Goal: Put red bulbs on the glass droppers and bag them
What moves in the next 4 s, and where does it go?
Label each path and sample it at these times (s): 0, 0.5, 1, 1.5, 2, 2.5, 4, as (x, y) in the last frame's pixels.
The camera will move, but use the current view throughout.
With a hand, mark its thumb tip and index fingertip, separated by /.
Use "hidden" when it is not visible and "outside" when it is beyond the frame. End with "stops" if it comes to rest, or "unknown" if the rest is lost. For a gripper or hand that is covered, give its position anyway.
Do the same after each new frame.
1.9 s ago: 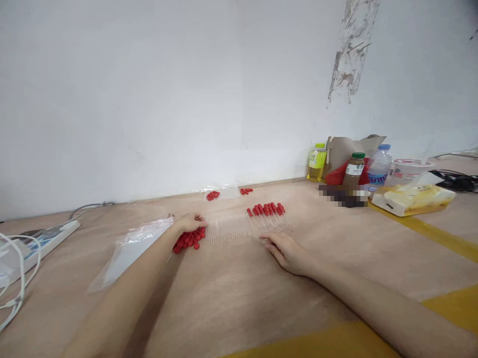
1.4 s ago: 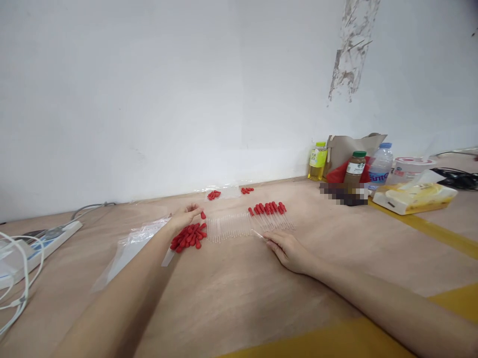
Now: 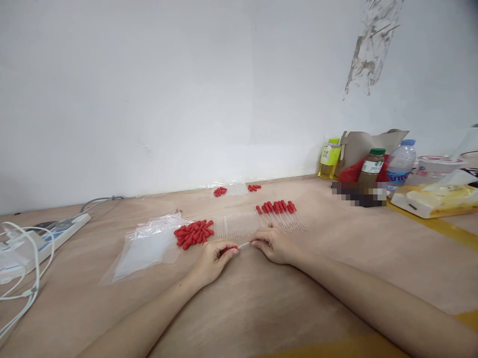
red rubber bulb: (232, 249) (232, 255) (231, 253) (262, 204) hidden hidden hidden
glass dropper tube: (245, 245) (246, 252) (243, 252) (268, 215) hidden hidden hidden
left hand: (238, 249)/(241, 252) (240, 255)/(241, 257) (236, 254)/(239, 248) (234, 252)/(236, 252) (234, 253)/(236, 252) (233, 253)/(236, 252) (206, 204)/(208, 203)
right hand: (254, 242)/(251, 246) (252, 249)/(257, 259) (250, 253)/(253, 257) (268, 212)/(273, 222) (263, 215)/(272, 221) (263, 220)/(263, 219) (268, 233)/(261, 232)

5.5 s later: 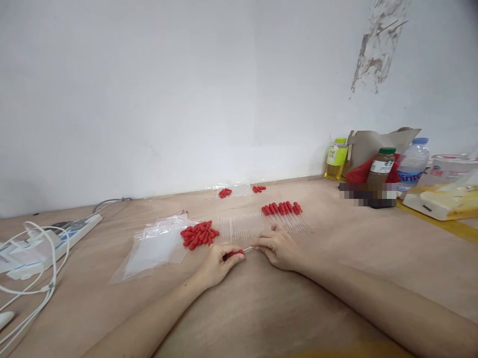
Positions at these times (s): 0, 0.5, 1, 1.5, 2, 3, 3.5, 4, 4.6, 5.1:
red rubber bulb: (237, 253) (235, 253) (274, 195) (295, 204) hidden hidden hidden hidden hidden hidden
glass dropper tube: (250, 249) (249, 250) (282, 208) hidden hidden hidden hidden hidden hidden hidden
red rubber bulb: hidden hidden hidden hidden hidden (216, 233) (235, 246) (240, 244) (242, 256) (240, 261)
glass dropper tube: hidden hidden hidden hidden hidden (272, 232) (265, 236) (253, 241) (252, 253) (252, 259)
left hand: (244, 254)/(245, 260) (244, 253)/(247, 255) (240, 255)/(242, 256) (240, 255)/(241, 256) (240, 254)/(242, 256) (211, 242)/(214, 247) (232, 244)/(235, 244) (239, 247)/(240, 241) (245, 257)/(250, 259) (249, 263)/(250, 265)
right hand: (260, 245)/(251, 248) (255, 248)/(257, 256) (280, 209)/(284, 216) (282, 214)/(291, 219) (267, 216)/(269, 220) (272, 231)/(274, 234) (272, 239)/(269, 240) (263, 245)/(253, 243) (260, 250)/(251, 251) (261, 258)/(258, 264)

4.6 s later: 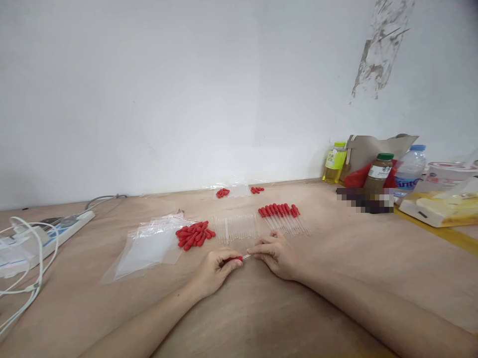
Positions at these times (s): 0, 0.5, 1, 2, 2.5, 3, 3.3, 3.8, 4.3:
red rubber bulb: (238, 259) (236, 264) (238, 251) (285, 207) hidden hidden hidden hidden hidden
glass dropper tube: hidden hidden hidden hidden hidden hidden (264, 222) (259, 233) (255, 238)
left hand: (241, 260)/(246, 262) (245, 266)/(246, 268) (234, 255)/(239, 240) (234, 258)/(238, 259) (234, 258)/(238, 258) (234, 259)/(238, 260) (219, 237)/(220, 237) (215, 233)/(218, 232) (236, 251)/(230, 246)
right hand: (257, 253)/(247, 254) (257, 261)/(254, 267) (259, 257)/(259, 262) (281, 217)/(284, 219) (266, 220)/(270, 225) (259, 222)/(258, 225) (267, 223)/(263, 220) (270, 238)/(263, 239) (265, 242)/(264, 244)

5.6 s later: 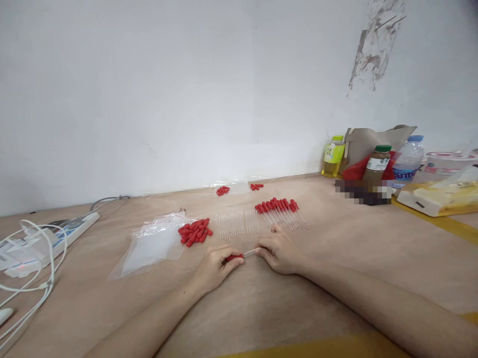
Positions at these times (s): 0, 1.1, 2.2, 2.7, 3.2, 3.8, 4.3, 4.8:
red rubber bulb: (236, 258) (262, 201) hidden hidden hidden hidden hidden hidden
glass dropper tube: (250, 253) (274, 211) hidden hidden hidden hidden hidden hidden
red rubber bulb: hidden hidden hidden hidden (220, 232) (237, 248) (238, 246) (240, 256)
glass dropper tube: hidden hidden hidden hidden (267, 218) (255, 238) (251, 243) (251, 253)
left hand: (243, 259)/(245, 260) (232, 250)/(234, 233) (231, 246)/(232, 247) (212, 233)/(210, 231) (215, 235)/(222, 230) (242, 248)/(244, 249) (240, 248)/(243, 249) (244, 257)/(248, 261)
right hand: (258, 250)/(261, 256) (279, 213)/(276, 219) (268, 219)/(268, 225) (255, 218)/(258, 219) (268, 212)/(268, 214) (260, 241)/(259, 243) (260, 245)/(254, 247) (258, 248)/(251, 250)

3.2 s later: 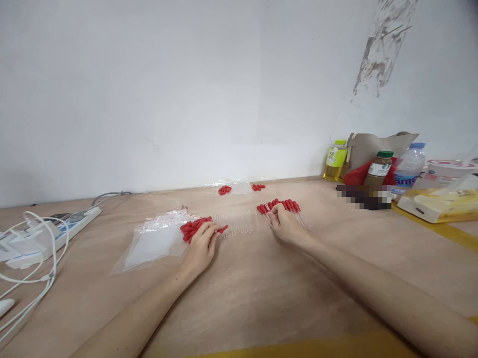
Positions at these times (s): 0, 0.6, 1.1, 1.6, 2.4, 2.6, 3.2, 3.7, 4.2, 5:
red rubber bulb: (223, 230) (239, 246) (240, 244) (243, 254) (239, 254) (239, 251) (276, 201) (275, 203) hidden hidden
glass dropper tube: (269, 218) (257, 238) (254, 242) (253, 251) (250, 252) (251, 251) hidden hidden hidden hidden
left hand: (218, 233)/(225, 228) (244, 246)/(246, 247) (243, 246)/(245, 248) (247, 256)/(250, 259) (246, 255)/(246, 257) (242, 251)/(246, 248) (238, 250)/(242, 251) (238, 250)/(242, 251) (238, 250)/(243, 251) (209, 231)/(205, 230)
right hand: (270, 213)/(270, 215) (262, 240)/(261, 242) (263, 245)/(256, 246) (260, 247)/(253, 249) (254, 251)/(254, 259) (256, 252)/(254, 255) (279, 210)/(279, 209) (273, 211)/(275, 211) (258, 220)/(258, 215) (268, 234)/(260, 231)

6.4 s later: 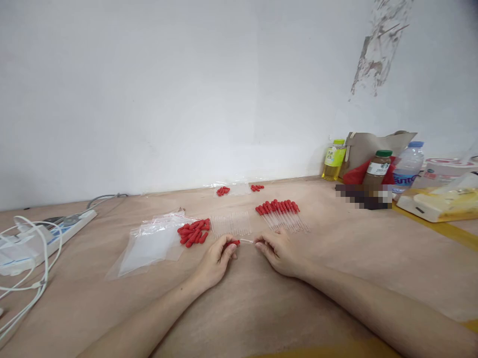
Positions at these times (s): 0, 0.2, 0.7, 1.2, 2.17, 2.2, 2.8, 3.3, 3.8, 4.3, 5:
red rubber bulb: (235, 243) (235, 246) (236, 254) (237, 258) (255, 211) stops
glass dropper tube: (249, 242) (248, 246) (249, 250) (250, 255) hidden hidden hidden hidden hidden hidden hidden
red rubber bulb: hidden hidden hidden hidden hidden hidden hidden hidden hidden (226, 227) (234, 238)
glass dropper tube: hidden hidden hidden hidden hidden hidden hidden hidden (261, 217) (267, 221) (250, 237)
left hand: (234, 244)/(238, 246) (237, 246)/(240, 248) (241, 256)/(243, 258) (243, 260)/(244, 260) (236, 255)/(238, 257) (236, 255)/(238, 257) (235, 255)/(238, 256) (236, 256)/(238, 257) (210, 226)/(209, 224) (223, 225)/(225, 224) (237, 242)/(234, 236)
right hand: (260, 244)/(256, 247) (258, 248)/(255, 251) (258, 247)/(256, 253) (255, 253)/(260, 264) (257, 216)/(261, 223) (256, 214)/(261, 221) (250, 215)/(256, 220) (247, 218)/(250, 218) (266, 223)/(267, 226) (269, 227)/(264, 221) (259, 241)/(254, 241)

